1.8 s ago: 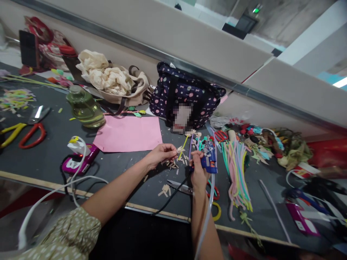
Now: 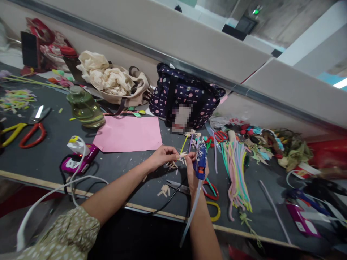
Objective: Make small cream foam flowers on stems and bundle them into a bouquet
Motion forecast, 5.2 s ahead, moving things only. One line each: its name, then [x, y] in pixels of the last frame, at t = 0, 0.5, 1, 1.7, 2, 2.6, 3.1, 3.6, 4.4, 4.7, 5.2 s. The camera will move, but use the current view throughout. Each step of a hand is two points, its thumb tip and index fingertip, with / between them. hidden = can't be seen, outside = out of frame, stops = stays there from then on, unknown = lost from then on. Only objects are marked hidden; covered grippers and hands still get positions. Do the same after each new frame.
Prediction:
blue hot glue gun: [201, 159] [205, 159] [197, 154] [188, 157] [185, 156] [185, 156] [187, 158] [183, 158] stops
cream foam flower on pink stem: [180, 156] [175, 146] [167, 141] [168, 142] [170, 143] stops
left hand: [181, 156]/[178, 159] [176, 148]/[173, 149] [169, 142]/[167, 141] [170, 143]/[169, 142] [171, 144]/[171, 144] [172, 147]/[170, 146] [173, 145]/[172, 146] stops
right hand: [187, 156]/[191, 158] [191, 157]/[194, 160] [189, 156]/[184, 156] [182, 161]/[178, 160] [179, 160]/[176, 161] [179, 160]/[176, 161] [180, 160]/[178, 159] [177, 161]/[176, 162] [176, 162]/[177, 163] stops

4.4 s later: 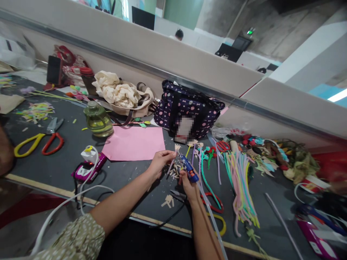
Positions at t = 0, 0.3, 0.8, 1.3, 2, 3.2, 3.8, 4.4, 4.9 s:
blue hot glue gun: [188, 168] [188, 168] [188, 169] [187, 168] [191, 161] [202, 164] [204, 164] [196, 164] [196, 166]
cream foam flower on pink stem: [175, 154] [175, 154] [175, 154] [175, 153] [169, 149] [175, 157] [181, 167] stops
left hand: [176, 154]/[177, 155] [176, 154]/[177, 155] [176, 154]/[177, 155] [176, 154]/[176, 154] [171, 149]/[170, 150] [178, 157]/[176, 158] [181, 168]/[180, 169] stops
right hand: [180, 171]/[181, 172] [180, 171]/[181, 175] [180, 171]/[181, 174] [180, 171]/[182, 176] [184, 167]/[187, 167] [189, 165]/[190, 163] [191, 164]/[192, 164] [187, 166]/[190, 165] [188, 166]/[190, 166]

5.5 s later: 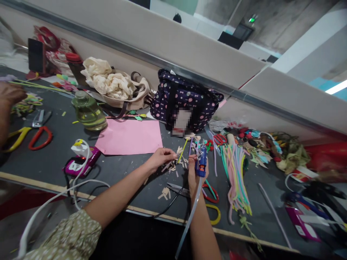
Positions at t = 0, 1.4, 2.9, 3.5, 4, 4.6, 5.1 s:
blue hot glue gun: hidden [186, 161] [186, 155] [189, 155] [200, 158] [180, 159] [196, 155]
cream foam flower on pink stem: [176, 155] [171, 148] [169, 145] [169, 145] [172, 150] [166, 142] [171, 148]
left hand: [178, 156]/[176, 159] [174, 148]/[172, 150] [171, 145]/[170, 147] [171, 145]/[170, 147] [175, 150]/[173, 151] [169, 143]/[167, 144] [174, 149]/[172, 150]

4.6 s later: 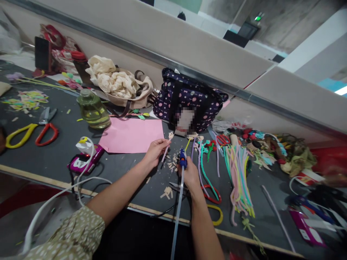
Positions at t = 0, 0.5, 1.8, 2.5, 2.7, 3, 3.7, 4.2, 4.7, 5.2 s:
blue hot glue gun: [183, 158] [199, 155] [201, 158] [202, 159] [202, 159] [204, 159] [203, 159] [199, 159] [188, 161] [190, 161]
cream foam flower on pink stem: [169, 142] [174, 148] [179, 161] [180, 161] [180, 160] [180, 161] [181, 161] [176, 149] stops
left hand: [172, 142]/[170, 143] [177, 148]/[175, 149] [181, 162]/[180, 163] [182, 162]/[180, 163] [182, 162]/[180, 162] [182, 162]/[180, 164] [183, 162]/[180, 163] [178, 151]/[176, 152] stops
right hand: [179, 165]/[182, 163] [188, 159]/[187, 157] [189, 158]/[190, 160] [189, 158]/[191, 160] [189, 158]/[191, 159] [190, 158]/[193, 160] [190, 158]/[191, 159] [190, 159]/[184, 161] [182, 163]/[178, 167] [182, 163]/[181, 170]

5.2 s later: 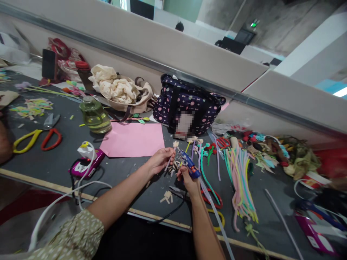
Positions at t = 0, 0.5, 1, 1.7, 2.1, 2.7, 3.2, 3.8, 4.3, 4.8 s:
blue hot glue gun: [190, 165] [189, 165] [188, 165] [184, 160] [181, 160] [206, 163] [209, 165] [207, 164] stops
cream foam flower on pink stem: [174, 150] [174, 150] [173, 150] [170, 142] [171, 142] [179, 154] [181, 161] [183, 163] stops
left hand: [176, 152]/[174, 154] [176, 152]/[174, 154] [176, 152]/[173, 154] [171, 145]/[169, 147] [171, 145]/[169, 147] [179, 155]/[177, 159] [182, 162]/[180, 166] [183, 164]/[181, 167] stops
right hand: [181, 166]/[180, 173] [179, 167]/[181, 172] [178, 167]/[181, 174] [179, 165]/[181, 164] [179, 165]/[181, 165] [192, 161]/[194, 164] [195, 161]/[199, 166] [194, 160]/[196, 165] [193, 161]/[195, 166] [191, 160]/[194, 166]

